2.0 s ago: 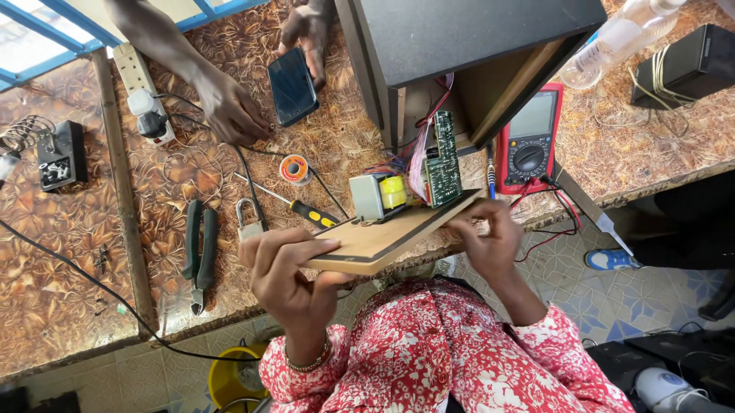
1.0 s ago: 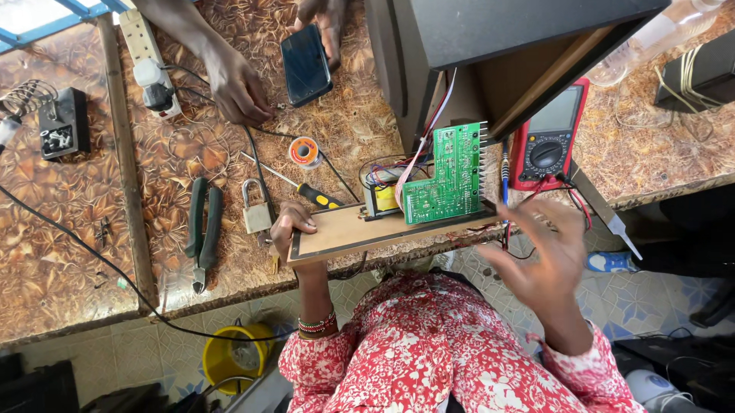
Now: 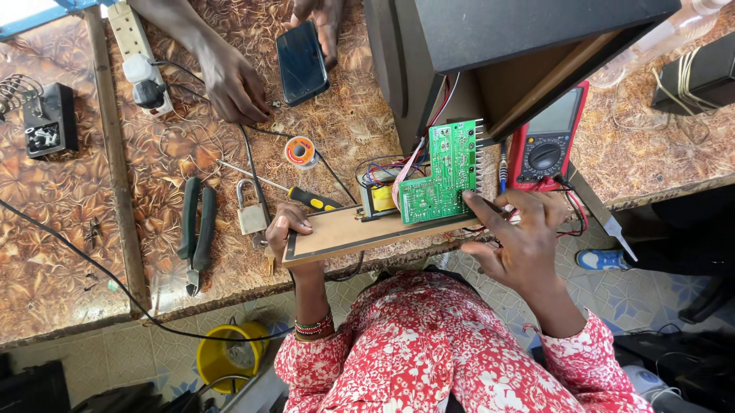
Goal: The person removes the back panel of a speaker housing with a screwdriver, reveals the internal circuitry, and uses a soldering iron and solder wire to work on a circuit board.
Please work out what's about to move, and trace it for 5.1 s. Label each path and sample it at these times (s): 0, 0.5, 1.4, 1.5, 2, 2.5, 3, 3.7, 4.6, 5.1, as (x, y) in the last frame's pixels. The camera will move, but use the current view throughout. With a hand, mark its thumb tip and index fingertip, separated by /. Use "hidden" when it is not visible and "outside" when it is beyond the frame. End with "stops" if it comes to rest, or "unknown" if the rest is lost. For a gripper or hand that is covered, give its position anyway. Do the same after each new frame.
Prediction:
wooden speaker panel with green circuit board: (395, 224) (394, 223) (393, 224) (394, 224) (394, 223) (394, 223) (394, 223) (394, 222) (393, 217) (389, 208)
black speaker housing: (503, 52) (503, 52) (503, 52) (503, 52) (503, 52) (503, 52) (503, 52) (503, 52) (496, 48) (489, 64)
left hand: (279, 223)/(303, 239) (279, 223)/(304, 240) (278, 222)/(303, 240) (278, 222)/(303, 240) (277, 222)/(303, 239) (276, 222)/(303, 239) (276, 222)/(301, 239) (276, 222)/(301, 239) (275, 217)/(296, 233) (273, 211)/(290, 229)
right hand: (462, 255)/(467, 198) (458, 247)/(465, 194) (449, 243)/(461, 179) (448, 245)/(459, 181) (452, 243)/(463, 181) (450, 244)/(464, 179) (450, 241)/(463, 178) (451, 240)/(461, 181) (529, 108)/(543, 140) (509, 159)/(515, 112)

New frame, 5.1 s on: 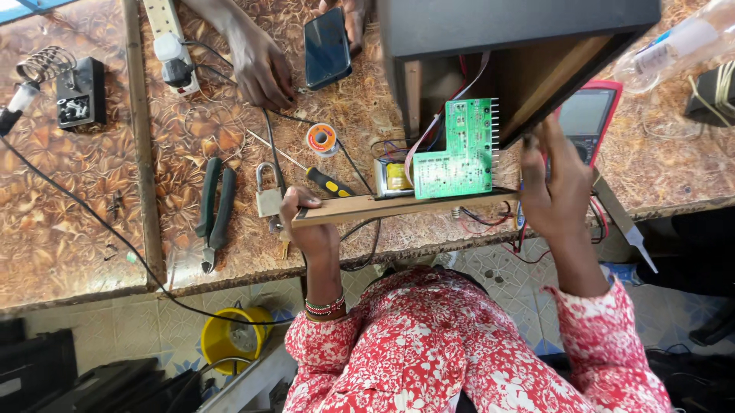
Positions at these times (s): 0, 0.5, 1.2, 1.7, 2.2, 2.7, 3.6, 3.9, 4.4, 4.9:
wooden speaker panel with green circuit board: (408, 198) (409, 198) (437, 211) (437, 200) (444, 196) stops
left hand: (293, 193)/(309, 212) (295, 193)/(308, 207) (315, 202)/(342, 213) (402, 234)/(398, 216) (455, 208)/(439, 193) (457, 208)/(440, 198) (455, 210)/(441, 198) (456, 210)/(440, 198) (455, 210)/(439, 198) (458, 203)/(440, 192)
right hand: (540, 153)/(548, 106) (495, 210)/(512, 177) (545, 215)/(532, 194) (533, 193)/(529, 183) (477, 217)/(491, 211) (480, 205)/(480, 204) (468, 212)/(479, 208) (467, 212)/(480, 211) (481, 211)/(480, 210) (481, 213)/(491, 229)

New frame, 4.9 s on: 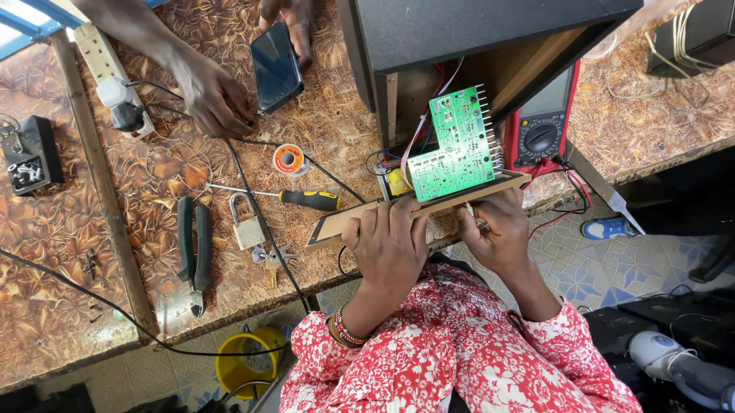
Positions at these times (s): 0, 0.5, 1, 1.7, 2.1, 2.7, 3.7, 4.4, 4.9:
right hand: (461, 212)/(474, 225) (445, 212)/(470, 221) (447, 210)/(468, 220) (450, 207)/(467, 220) (451, 207)/(468, 221) (452, 206)/(467, 222) (455, 212)/(473, 228) (443, 208)/(465, 219) (438, 210)/(460, 214)

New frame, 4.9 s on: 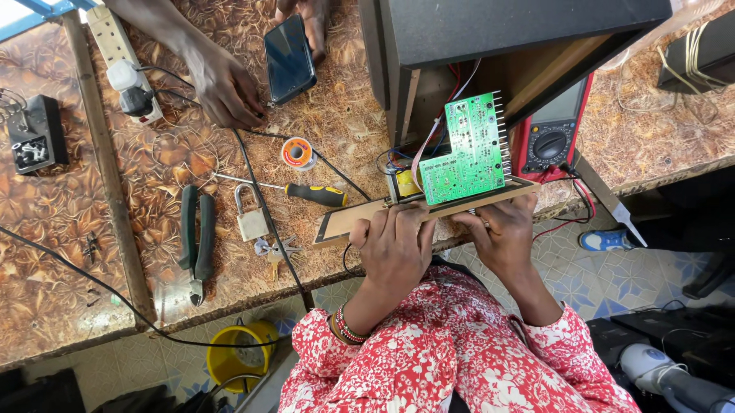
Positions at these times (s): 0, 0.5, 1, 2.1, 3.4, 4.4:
left hand: (436, 218)/(419, 214) (429, 218)/(417, 217) (433, 227)/(422, 227) stops
right hand: (447, 212)/(468, 217) (448, 215)/(469, 225) (520, 229)/(530, 221) (495, 222)/(492, 204) (492, 221)/(512, 202) (496, 239)/(497, 174)

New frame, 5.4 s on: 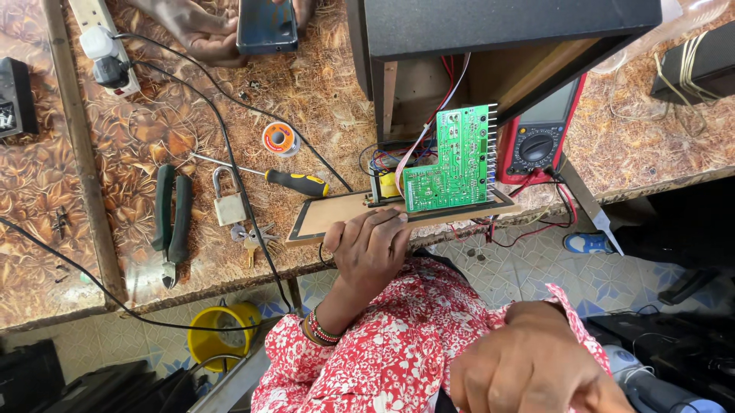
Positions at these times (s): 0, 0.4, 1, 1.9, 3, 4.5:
wooden speaker panel with green circuit board: (403, 212) (406, 212) (409, 211) (409, 210) (413, 209) (422, 204)
left hand: (410, 222)/(403, 219) (410, 219)/(407, 220) (414, 220)/(408, 218) (416, 222)/(407, 216) (422, 225)/(410, 220) (435, 214)/(419, 216)
right hand: outside (502, 287)/(475, 206) (462, 233)/(473, 162) (457, 231)/(473, 161) (478, 221)/(517, 170) (495, 217)/(510, 180)

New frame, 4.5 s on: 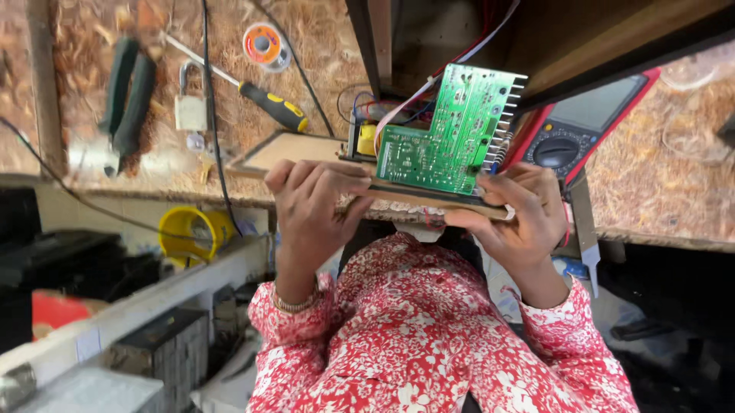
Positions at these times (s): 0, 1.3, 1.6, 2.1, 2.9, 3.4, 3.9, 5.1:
wooden speaker panel with green circuit board: (373, 174) (366, 178) (366, 176) (368, 179) (367, 180) (370, 165) (374, 166) (382, 160)
left hand: (382, 191)/(365, 187) (368, 198)/(358, 194) (368, 197)/(357, 192) (370, 197)/(358, 194) (369, 199)/(356, 197) (377, 180)/(360, 177) (378, 181)/(360, 178) (335, 172)/(323, 150)
right hand: (453, 216)/(486, 178) (445, 224)/(484, 179) (449, 224)/(482, 179) (450, 233)/(508, 204) (450, 235)/(512, 205) (463, 206)/(517, 202) (446, 187)/(500, 169) (469, 189)/(496, 169)

